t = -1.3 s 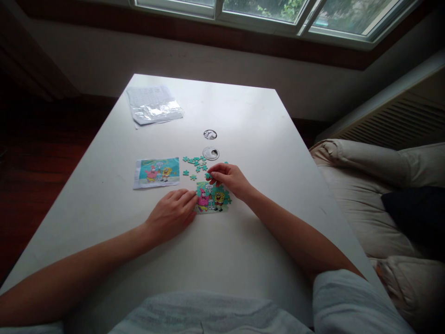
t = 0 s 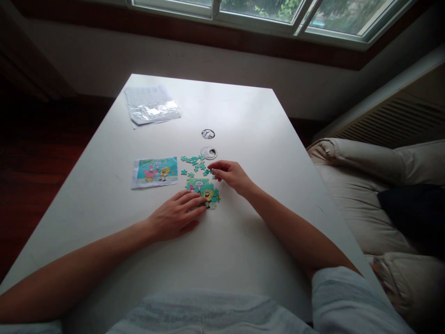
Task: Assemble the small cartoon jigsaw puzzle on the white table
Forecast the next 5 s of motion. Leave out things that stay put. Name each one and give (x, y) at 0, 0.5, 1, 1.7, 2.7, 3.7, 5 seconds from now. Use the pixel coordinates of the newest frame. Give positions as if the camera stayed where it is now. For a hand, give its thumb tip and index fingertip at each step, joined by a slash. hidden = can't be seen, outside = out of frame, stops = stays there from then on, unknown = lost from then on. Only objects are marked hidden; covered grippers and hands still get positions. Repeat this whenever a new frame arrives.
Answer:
teal jigsaw piece: hidden hidden hidden (214, 183) (216, 188) (216, 188) (212, 193)
right hand: (212, 172)/(208, 169) (210, 172)/(210, 169) (211, 172)/(208, 169) (219, 185)/(214, 186) (222, 188)/(221, 190) (222, 188)/(221, 189) (217, 196)/(216, 195)

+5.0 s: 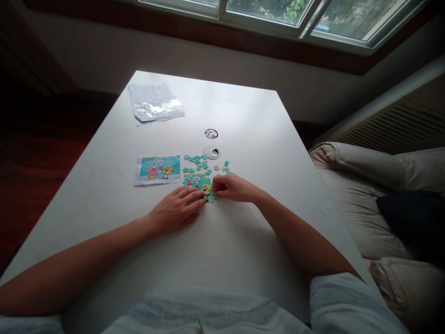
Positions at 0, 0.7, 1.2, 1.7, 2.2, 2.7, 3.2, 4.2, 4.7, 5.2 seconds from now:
teal jigsaw piece: (215, 192) (216, 195) (215, 194) (217, 193) (220, 193) (222, 190) (223, 186) (223, 185) (224, 184) (226, 181)
left hand: (197, 213)/(206, 204) (197, 213)/(205, 204) (197, 213)/(206, 204) (197, 213)/(206, 204) (184, 187)/(190, 185) (180, 181)/(186, 183) (181, 182)/(186, 183) stops
right hand: (219, 195)/(218, 194) (222, 199)/(218, 196) (219, 201)/(216, 195) (222, 197)/(224, 195) (225, 196)/(223, 194) (230, 195)/(227, 193) (226, 185)/(224, 184) (226, 187)/(224, 186) (229, 187)/(225, 185) (230, 184)/(230, 183)

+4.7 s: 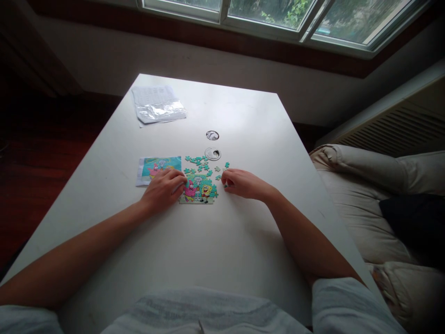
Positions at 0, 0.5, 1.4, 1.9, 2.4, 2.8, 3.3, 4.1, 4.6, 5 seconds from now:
teal jigsaw piece: (225, 186) (227, 182) (220, 179) (228, 180) (227, 185) (201, 189) (183, 184) (183, 188) (184, 189) hidden
left hand: (183, 185)/(188, 183) (184, 185)/(188, 183) (182, 185)/(188, 183) (184, 187)/(190, 183) (185, 189)/(194, 184) (180, 180)/(190, 175) (176, 178)/(183, 173) (173, 174)/(178, 171) (172, 174)/(176, 171) (183, 194)/(185, 195)
right hand: (230, 189)/(225, 186) (231, 185)/(231, 184) (226, 182)/(220, 183) (229, 186)/(225, 182) (228, 186)/(226, 187) (206, 191)/(203, 193) (189, 186)/(183, 189) (186, 185)/(182, 188) (189, 186)/(181, 183) (206, 167)/(200, 167)

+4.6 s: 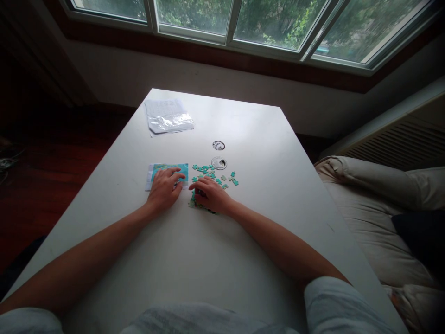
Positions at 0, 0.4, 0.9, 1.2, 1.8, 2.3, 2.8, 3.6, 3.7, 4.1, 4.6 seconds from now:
partly assembled cartoon jigsaw puzzle: (207, 203) (211, 198) (216, 202) (219, 200) (215, 196) (214, 197) (216, 196) stops
left hand: (181, 182)/(185, 179) (192, 202)/(194, 203) (195, 211)/(201, 210) (197, 213)/(207, 209) (195, 207)/(203, 206) (196, 205)/(201, 204) (198, 213)/(209, 210) stops
right hand: (197, 194)/(190, 191) (214, 177)/(208, 176) (239, 158)/(234, 155) (234, 162)/(229, 160) (233, 183)/(228, 181) (230, 185)/(226, 183) (229, 183)/(226, 182) (223, 177)/(220, 179) (220, 178)/(217, 180) (205, 178)/(203, 175) (203, 178)/(201, 176)

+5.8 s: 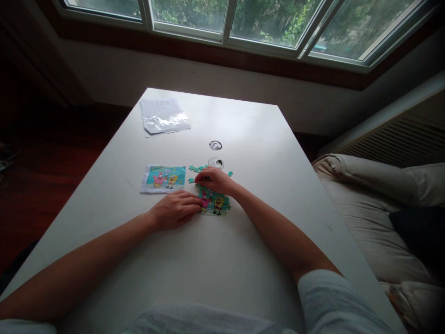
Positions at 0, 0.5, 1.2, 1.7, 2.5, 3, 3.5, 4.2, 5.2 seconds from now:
teal jigsaw piece: (197, 183) (199, 183) (203, 174) (211, 167) (228, 158) (222, 161) (216, 167) (196, 187) (198, 189)
left hand: (194, 212)/(203, 211) (194, 212)/(203, 211) (194, 213)/(202, 211) (194, 212)/(203, 212) (194, 212)/(203, 212) (194, 213)/(203, 212) (194, 213)/(203, 213) (183, 188)/(186, 190) (190, 197)/(197, 195)
right hand: (199, 182)/(196, 183) (201, 183)/(198, 182) (204, 176)/(202, 172) (212, 166)/(213, 164) (227, 155)/(231, 154) (223, 160)/(223, 157) (216, 166)/(218, 165) (197, 186)/(196, 186) (207, 200)/(205, 192)

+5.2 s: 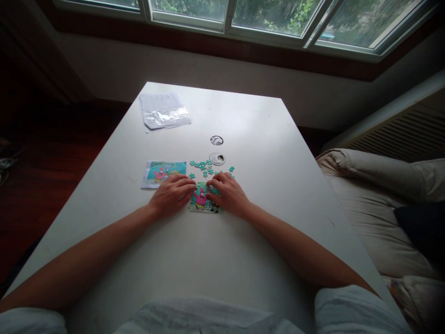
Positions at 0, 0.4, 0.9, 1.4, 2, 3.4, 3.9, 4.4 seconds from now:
right hand: (208, 195)/(206, 187) (208, 195)/(207, 187) (208, 196)/(206, 188) (208, 198)/(205, 191) (211, 192)/(208, 189) (223, 183)/(223, 184) (223, 182)/(222, 179) (225, 181)/(225, 180)

